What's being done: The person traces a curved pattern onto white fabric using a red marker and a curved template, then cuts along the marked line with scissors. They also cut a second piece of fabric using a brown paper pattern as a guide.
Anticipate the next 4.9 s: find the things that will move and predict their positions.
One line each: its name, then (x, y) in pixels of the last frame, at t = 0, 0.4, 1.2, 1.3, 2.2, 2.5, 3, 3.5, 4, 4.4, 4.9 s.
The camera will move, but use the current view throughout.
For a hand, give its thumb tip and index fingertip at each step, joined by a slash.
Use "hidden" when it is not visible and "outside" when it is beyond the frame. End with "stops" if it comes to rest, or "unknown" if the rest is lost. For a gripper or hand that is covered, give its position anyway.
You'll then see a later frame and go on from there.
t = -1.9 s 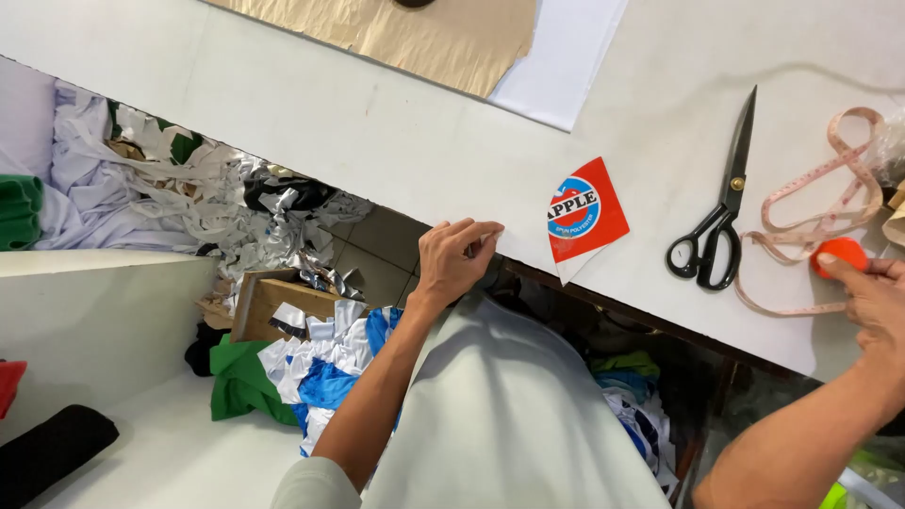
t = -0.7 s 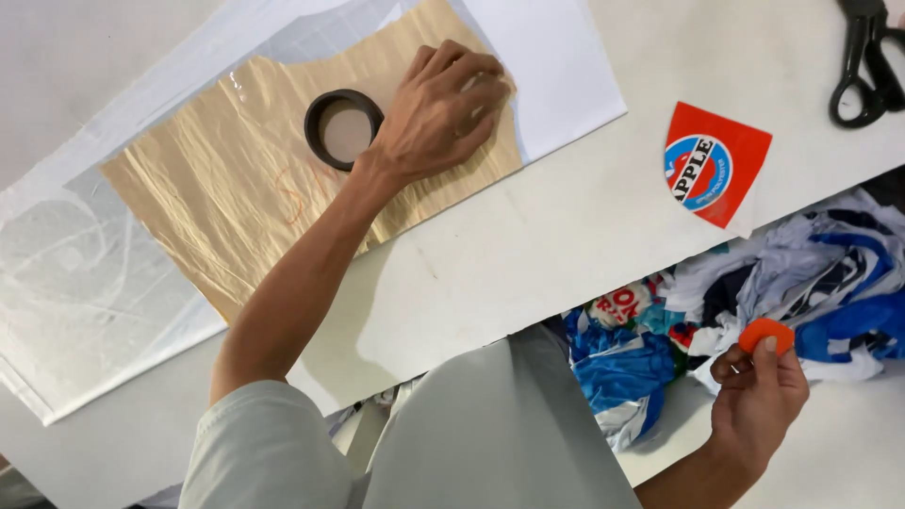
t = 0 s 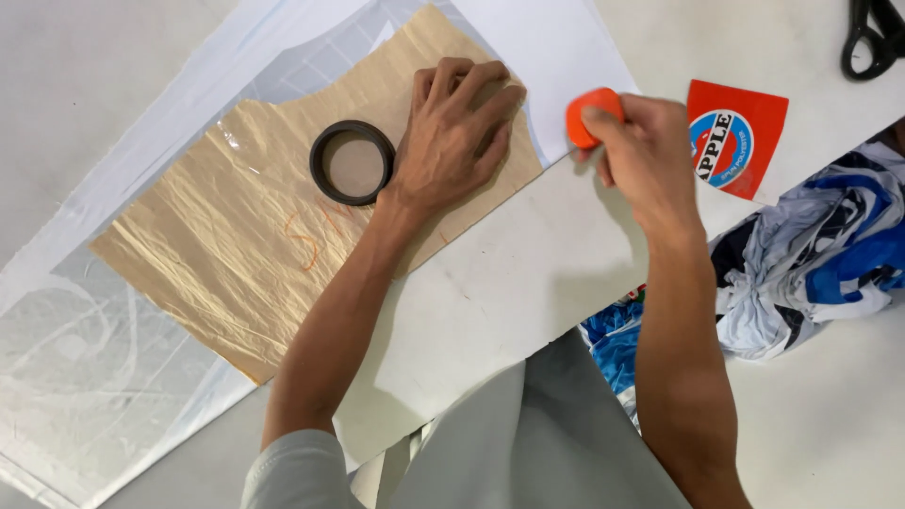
red tailor's chalk: (594, 117) (553, 97) (613, 62) (728, 57) (529, 249) (493, 243) (488, 237) (480, 240) (465, 235) (559, 263) (590, 272)
left hand: (497, 125)/(517, 105) (494, 120)/(510, 100) (494, 119)/(509, 98) (499, 119)/(511, 99) (446, 226)/(448, 222) (457, 248)/(448, 234) (452, 242)/(445, 237) (445, 239)/(447, 239) stops
right hand: (588, 118)/(585, 150) (550, 100)/(568, 129) (608, 67)/(593, 82) (744, 54)/(719, 99) (525, 254)/(548, 284) (484, 248)/(499, 251) (478, 244)/(494, 244) (476, 239)/(492, 254) (464, 231)/(488, 251) (557, 265)/(586, 295) (586, 265)/(598, 297)

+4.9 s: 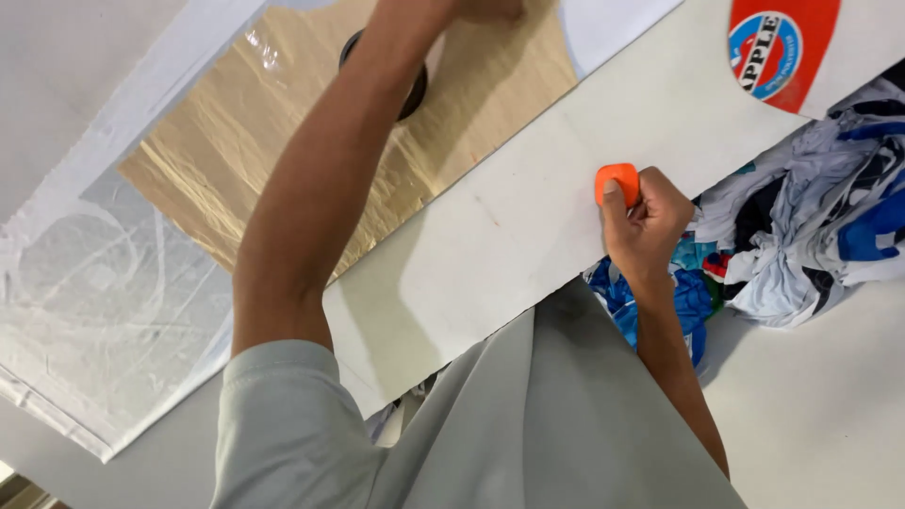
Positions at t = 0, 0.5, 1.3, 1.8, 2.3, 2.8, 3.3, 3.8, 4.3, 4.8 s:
red tailor's chalk: (617, 185) (630, 190) (710, 194) (533, 169) (465, 55) (457, 53) (460, 53) (471, 115) (384, 295) hidden
curved cardboard template with APPLE logo: (781, 51) (781, 51) (781, 51) (781, 51) (781, 51) (781, 51) (781, 51) (781, 51) (781, 51) (754, 48)
brown paper pattern: (327, 144) (327, 153) (321, 163) (305, 155) (304, 152) (300, 154) (314, 147) (297, 150) (283, 157) (283, 157)
black ring weight: (385, 75) (385, 75) (371, 80) (361, 83) (366, 79) (356, 88) (329, 111) (314, 118) hidden hidden
right hand: (612, 178)/(625, 212) (624, 185)/(639, 222) (682, 172)/(688, 174) (501, 157)/(478, 148) (436, 64)/(440, 48) (437, 63)/(444, 41) (429, 58)/(446, 38) (443, 117)/(449, 111) (346, 291)/(336, 270) (790, 98)/(817, 123)

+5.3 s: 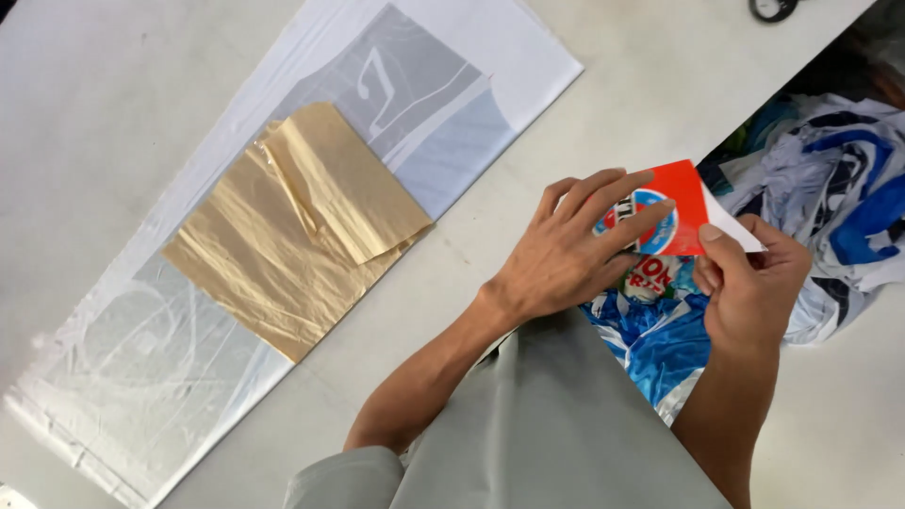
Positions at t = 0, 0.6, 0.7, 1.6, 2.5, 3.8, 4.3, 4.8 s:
red tailor's chalk: hidden (608, 266) (593, 259) (447, 302) stops
curved cardboard template with APPLE logo: (667, 212) (488, 144) (484, 144) (465, 154) stops
left hand: (633, 241)/(664, 208) (469, 152)/(433, 104) (464, 180)/(457, 154) (466, 293)/(466, 294) stops
right hand: (704, 226)/(721, 264) (577, 242)/(577, 264) (567, 238)/(565, 239) (451, 190)/(477, 136) (455, 178)/(479, 130) (461, 184)/(476, 136) (461, 184)/(477, 132) (465, 187)/(478, 125)

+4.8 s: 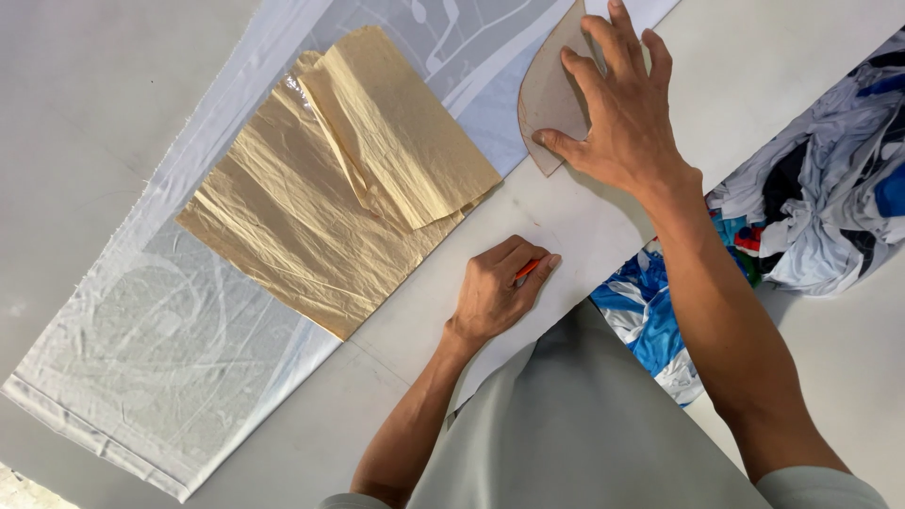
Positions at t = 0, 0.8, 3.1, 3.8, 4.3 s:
red tailor's chalk: (527, 269) (508, 257) (558, 4) (540, 33) (525, 59)
left hand: (554, 259)/(548, 263) (507, 259)/(503, 258) (554, 6)/(560, 2) (538, 35)/(542, 33) (531, 56)/(537, 40)

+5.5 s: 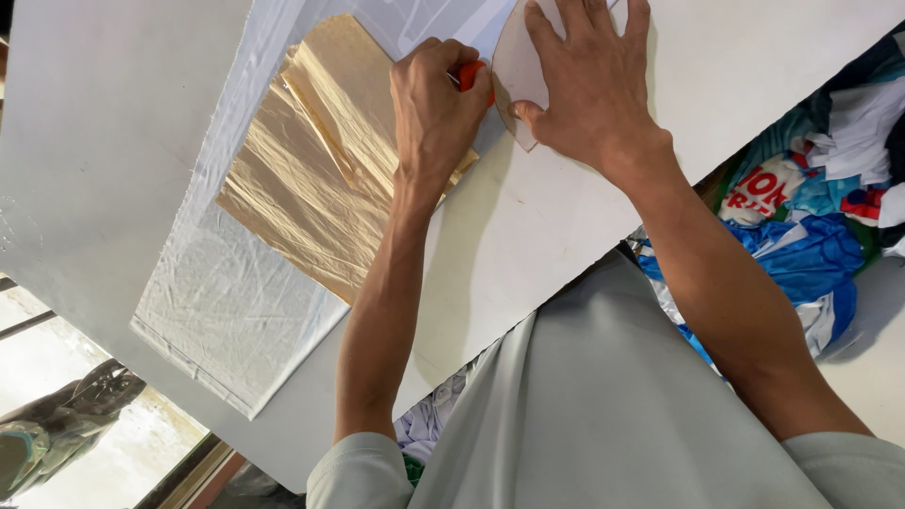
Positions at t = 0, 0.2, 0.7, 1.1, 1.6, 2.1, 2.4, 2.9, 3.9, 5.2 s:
red tailor's chalk: (474, 79) (477, 90) (482, 114) (492, 136) (509, 194) outside outside outside hidden (764, 216)
curved cardboard template with APPLE logo: (520, 71) (519, 72) (517, 71) (518, 69) (518, 69) (516, 62) (515, 63) (516, 63) (520, 60) (783, 94)
left hand: (475, 76)/(477, 74) (475, 85)/(479, 80) (481, 105)/(483, 108) (494, 129)/(498, 131) (508, 178)/(508, 169) outside outside outside unknown
right hand: (517, 106)/(536, 16) (515, 104)/(535, 15) (516, 107)/(532, 12) (517, 106)/(529, 5) (517, 109)/(535, 11) (520, 109)/(533, 10) (522, 110)/(534, 6) (520, 111)/(530, 2) (522, 114)/(540, 11) (771, 257)/(764, 218)

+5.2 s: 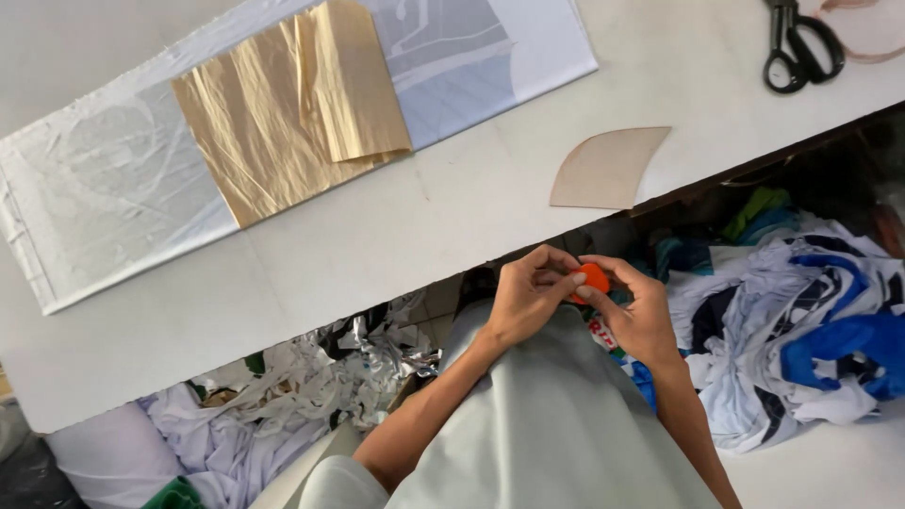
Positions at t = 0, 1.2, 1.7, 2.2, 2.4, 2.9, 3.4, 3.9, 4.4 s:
red tailor's chalk: (590, 283) (611, 147) (654, 143) outside outside stops
curved cardboard template with APPLE logo: (608, 170) (598, 160) (622, 160) outside outside outside stops
pink measuring tape: (865, 25) (865, 25) (865, 25) (865, 25) (865, 25) (865, 25) outside outside outside
black tailor's scissors: (789, 25) (789, 25) (789, 25) (789, 25) (789, 25) outside outside outside outside
left hand: (579, 274)/(577, 266) (476, 183)/(477, 185) (476, 174)/(476, 172) (438, 165)/(440, 169) (437, 167)/(438, 169) (523, 167)/(519, 166) (517, 160)/(515, 174) (511, 168)/(513, 173) (512, 166)/(513, 172)
right hand: (577, 285)/(581, 257) (601, 174)/(628, 105) (646, 152)/(648, 115) outside outside (780, 55)/(793, 6) (792, 63)/outside (820, 0)/outside (800, 39)/(809, 2)

